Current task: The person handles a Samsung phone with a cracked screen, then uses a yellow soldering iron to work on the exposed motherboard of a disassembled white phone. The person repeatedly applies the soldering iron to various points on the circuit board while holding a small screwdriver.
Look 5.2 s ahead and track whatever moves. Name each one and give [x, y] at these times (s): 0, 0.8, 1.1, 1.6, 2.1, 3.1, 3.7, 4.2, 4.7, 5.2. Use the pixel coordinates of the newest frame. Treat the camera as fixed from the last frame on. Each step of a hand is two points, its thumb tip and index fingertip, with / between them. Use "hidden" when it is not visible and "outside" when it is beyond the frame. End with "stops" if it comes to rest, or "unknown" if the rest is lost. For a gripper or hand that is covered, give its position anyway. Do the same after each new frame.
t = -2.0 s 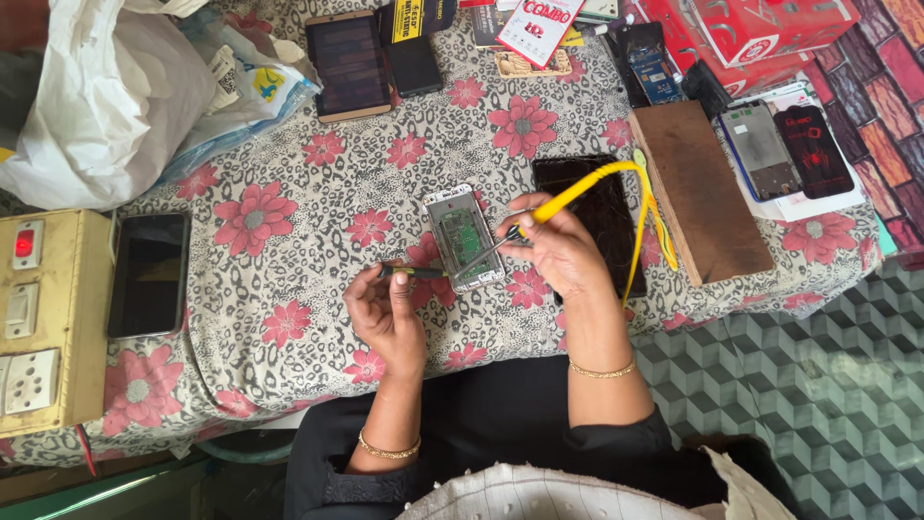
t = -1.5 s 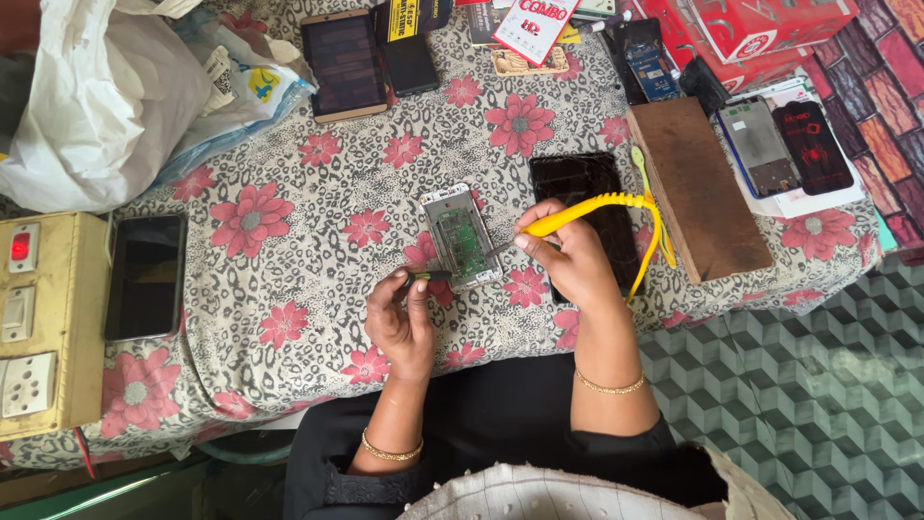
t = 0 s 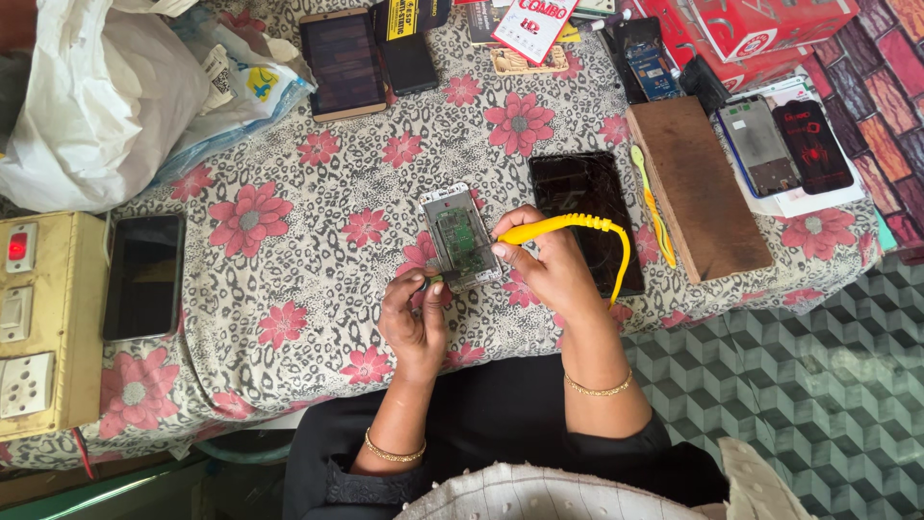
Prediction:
small black and green screwdriver: [436, 279] [434, 277] [434, 276] [435, 277] [435, 278] [436, 278] [436, 278] [436, 278] [424, 274] [411, 269]
left hand: [438, 283]/[419, 279] [434, 281]/[415, 278] [435, 281]/[416, 277] [436, 282]/[417, 280] [436, 283]/[419, 282] [438, 281]/[422, 283] [438, 281]/[421, 282] [438, 281]/[421, 282] [420, 282]/[398, 271] [410, 273]/[379, 255]

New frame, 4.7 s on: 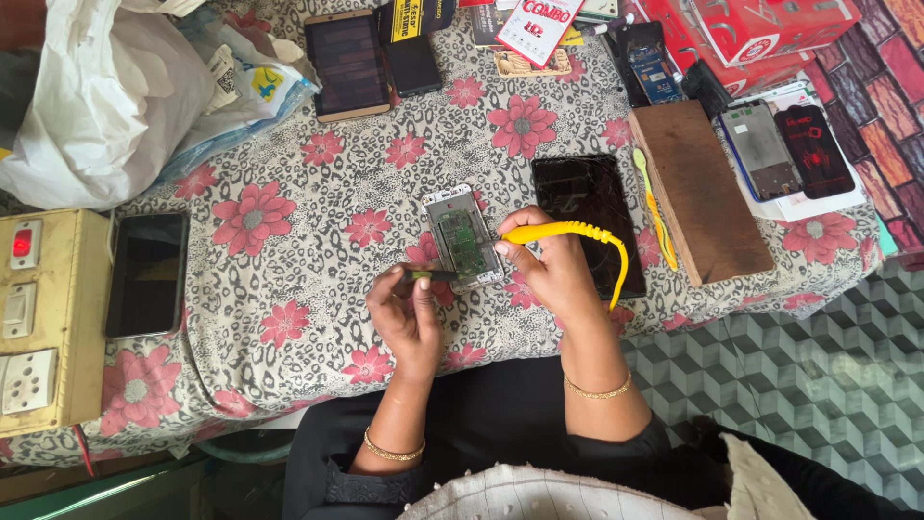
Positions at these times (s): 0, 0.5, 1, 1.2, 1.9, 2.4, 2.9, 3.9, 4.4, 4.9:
yellow soldering iron: [525, 234] [524, 244] [525, 253] [533, 238] [524, 224] [516, 227] stops
disassembled white phone with green circuit board: [463, 237] [469, 252] [473, 266] stops
left hand: [422, 282]/[400, 271] [411, 273]/[381, 256] [418, 273]/[392, 252] [417, 273]/[394, 254] [421, 272]/[400, 254] [424, 272]/[402, 255] [420, 273]/[399, 260] [427, 283]/[412, 278] [439, 282]/[425, 283] [442, 283]/[428, 289]
right hand: [496, 245]/[504, 231] [497, 260]/[505, 247] [496, 269]/[505, 257] [501, 250]/[509, 238] [493, 233]/[500, 223] [486, 235]/[494, 225] [486, 239]/[493, 229] [490, 238]/[498, 229] [492, 237]/[501, 227] [489, 244]/[498, 234]

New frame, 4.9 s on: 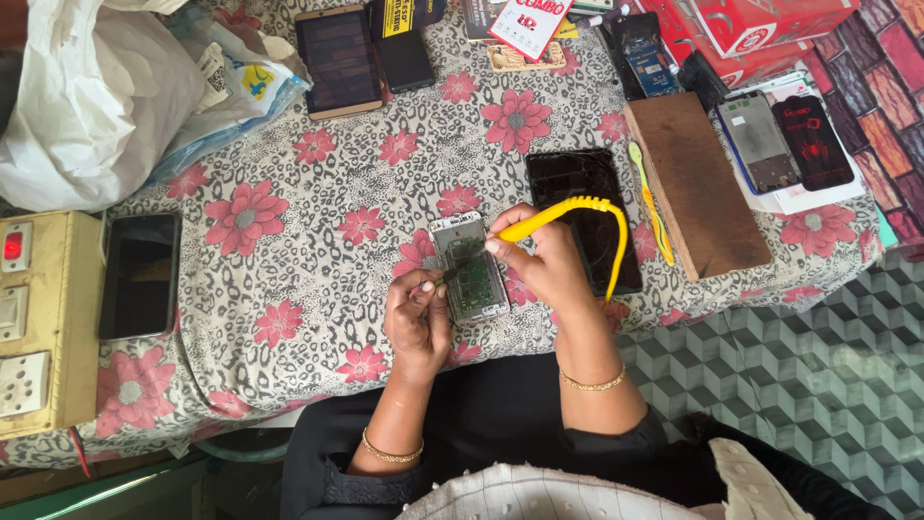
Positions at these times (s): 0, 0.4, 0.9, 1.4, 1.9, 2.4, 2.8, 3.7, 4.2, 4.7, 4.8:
yellow soldering iron: [517, 231] [522, 229] [511, 233] [504, 241] [549, 206] [544, 209] stops
small black and green screwdriver: [437, 280] [438, 281] [434, 266] [424, 259] stops
left hand: [440, 283]/[426, 289] [441, 283]/[425, 289] [440, 277]/[418, 256] [431, 272]/[393, 246] [430, 270]/[388, 247] [431, 271]/[391, 246] [432, 272]/[393, 247] stops
right hand: [488, 243]/[496, 233] [490, 243]/[498, 232] [479, 251]/[489, 239] [479, 262]/[480, 249] [517, 213]/[523, 204] [511, 217]/[519, 211] [504, 222]/[514, 217] [505, 221]/[516, 215] [504, 224]/[514, 218] stops

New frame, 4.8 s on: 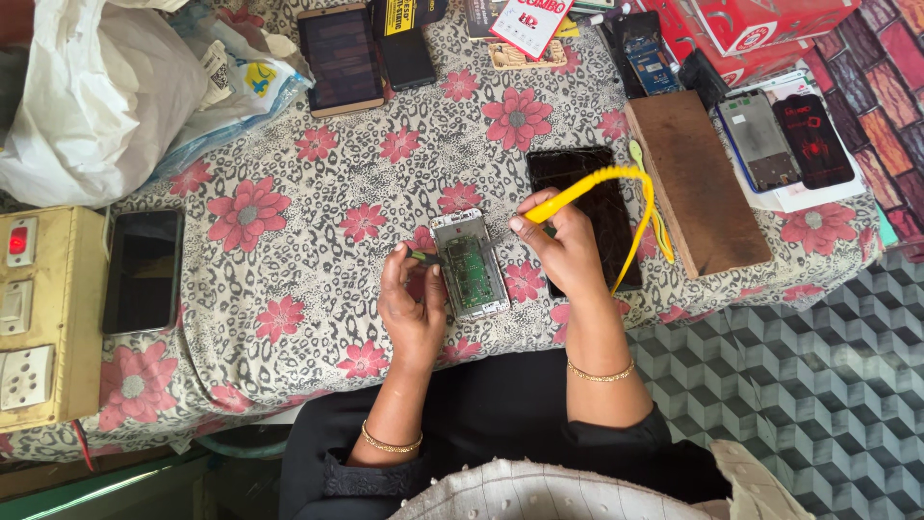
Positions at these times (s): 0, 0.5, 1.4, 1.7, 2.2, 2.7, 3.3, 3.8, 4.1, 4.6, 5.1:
yellow soldering iron: [544, 209] [534, 214] [521, 217] [521, 217] [543, 205] [538, 207] [535, 209] [544, 210] stops
right hand: [512, 222]/[521, 214] [502, 224]/[512, 217] [489, 228]/[498, 218] [488, 227]/[496, 220] [510, 213]/[520, 206] [505, 217]/[516, 211] [503, 219]/[514, 212] [513, 222]/[523, 216] [512, 224]/[523, 217] [521, 218]/[534, 212] [517, 218]/[529, 214]

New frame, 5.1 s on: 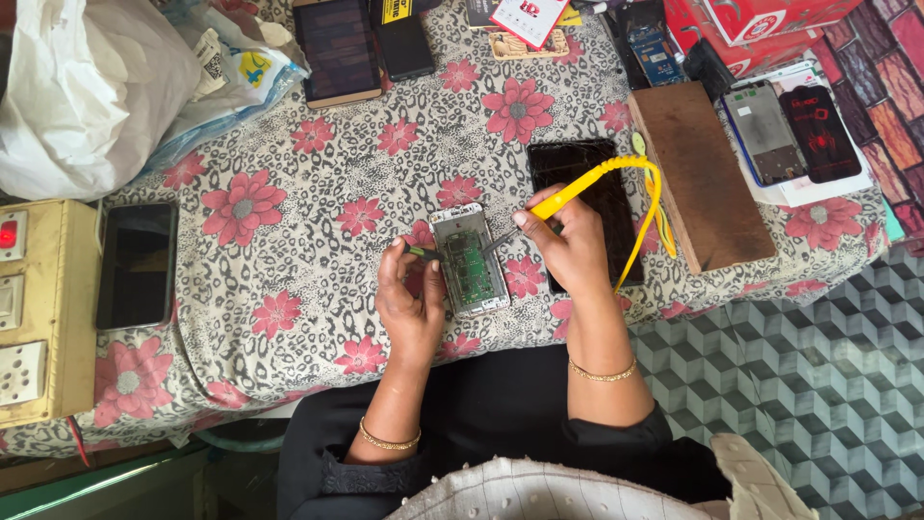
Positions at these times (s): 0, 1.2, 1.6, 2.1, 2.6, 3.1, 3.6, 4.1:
yellow soldering iron: [549, 207] [548, 205] [546, 204] [546, 204] [539, 208] [542, 208] [550, 208] [536, 230]
small black and green screwdriver: [423, 253] [422, 253] [422, 253] [448, 261] [447, 261] [457, 270] [456, 267] [463, 277]
left hand: [432, 263]/[397, 240] [433, 264]/[396, 241] [432, 263]/[394, 240] [460, 275]/[427, 241] [459, 274]/[429, 239] [468, 284]/[443, 252] [467, 283]/[442, 247] [470, 289]/[457, 264]
right hand: [518, 214]/[530, 210] [516, 210]/[530, 204] [515, 212]/[527, 206] [512, 213]/[523, 206] [507, 217]/[519, 210] [509, 218]/[521, 209] [516, 217]/[527, 207] [506, 253]/[517, 237]

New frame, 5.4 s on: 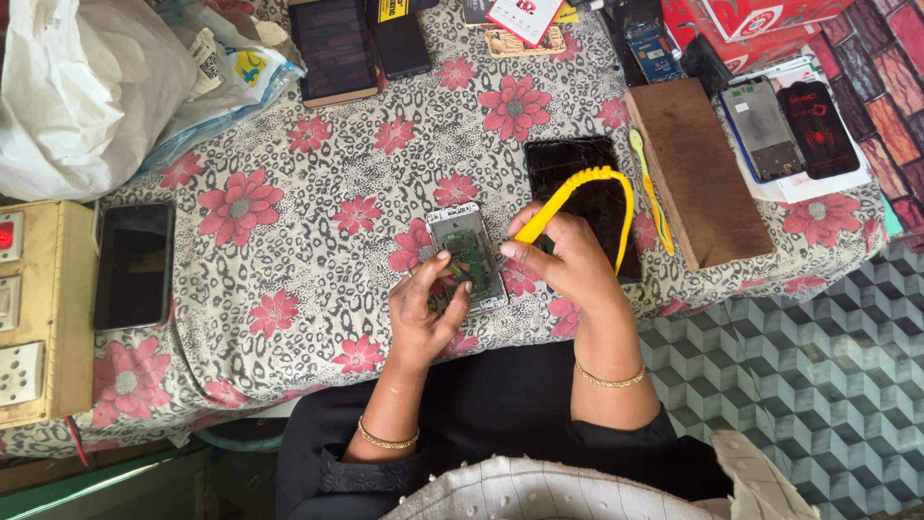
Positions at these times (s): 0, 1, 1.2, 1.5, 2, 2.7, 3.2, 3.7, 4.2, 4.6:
yellow soldering iron: [534, 227] [531, 229] [528, 232] [527, 225] [524, 237] [524, 231] [522, 232] [519, 233] [512, 241] [515, 233]
left hand: [465, 282]/[444, 253] [464, 283]/[442, 254] [464, 284]/[443, 256] [461, 283]/[437, 248] [459, 283]/[431, 239] [457, 284]/[424, 236] stops
right hand: [503, 251]/[513, 233] [503, 253]/[513, 236] [499, 258]/[510, 240] [497, 247]/[509, 233] [496, 248]/[516, 227] [493, 247]/[512, 227] [492, 249]/[507, 230] [487, 250]/[501, 231] stops

